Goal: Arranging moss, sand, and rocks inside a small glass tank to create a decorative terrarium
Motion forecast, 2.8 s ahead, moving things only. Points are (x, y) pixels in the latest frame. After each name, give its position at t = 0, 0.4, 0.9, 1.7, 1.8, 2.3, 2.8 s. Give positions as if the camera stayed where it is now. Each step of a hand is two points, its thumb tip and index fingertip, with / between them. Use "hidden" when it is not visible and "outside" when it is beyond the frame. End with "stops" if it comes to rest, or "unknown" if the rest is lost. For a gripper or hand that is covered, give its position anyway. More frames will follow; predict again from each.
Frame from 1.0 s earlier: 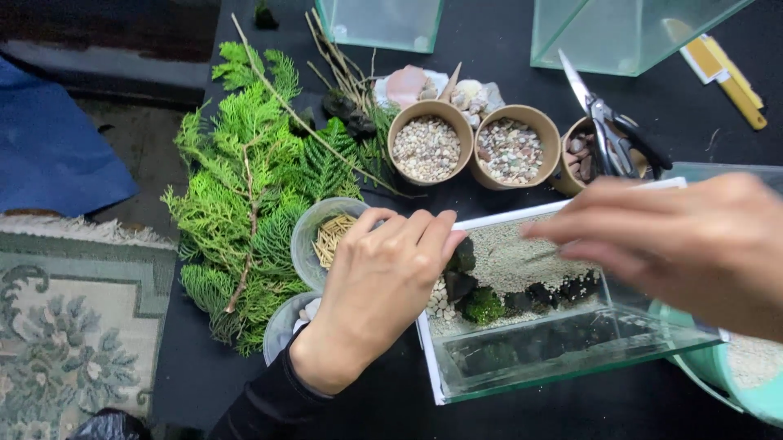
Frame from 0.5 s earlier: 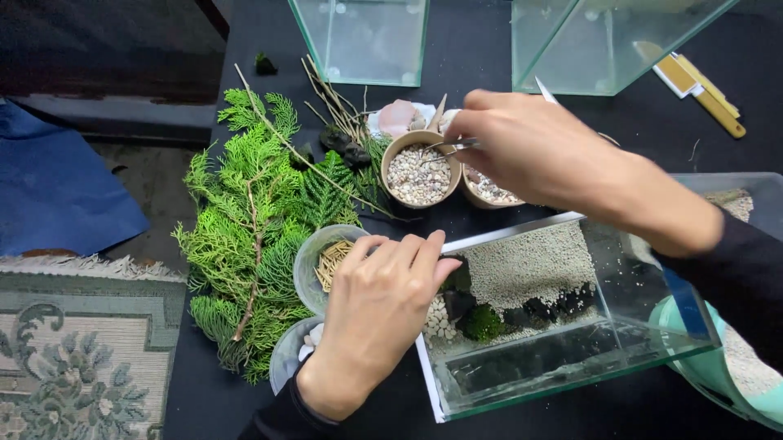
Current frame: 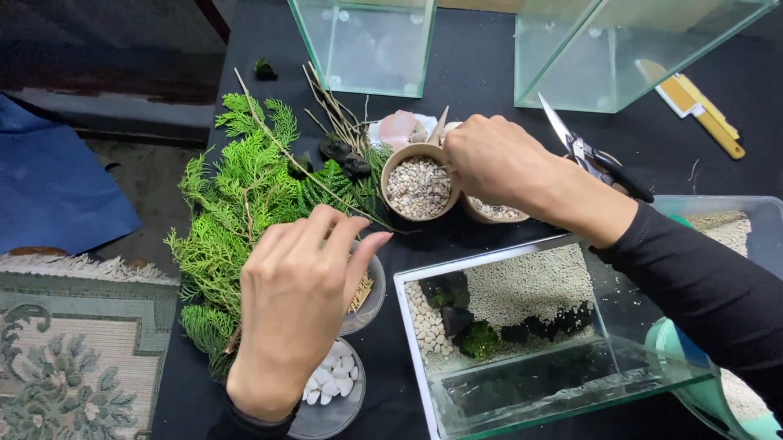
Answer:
metal tweezers: (447, 169) (484, 180) (563, 203) hidden hidden hidden hidden
left hand: (385, 240)/(362, 229) (413, 251)/(384, 242) (464, 280)/(425, 293) (458, 273)/(427, 287) stops
right hand: (462, 171)/(471, 169) (460, 156)/(469, 173) (527, 210)/(520, 196) (467, 339)/(468, 340) (464, 337)/(464, 339) (455, 345)/(461, 360) (460, 340)/(465, 354)

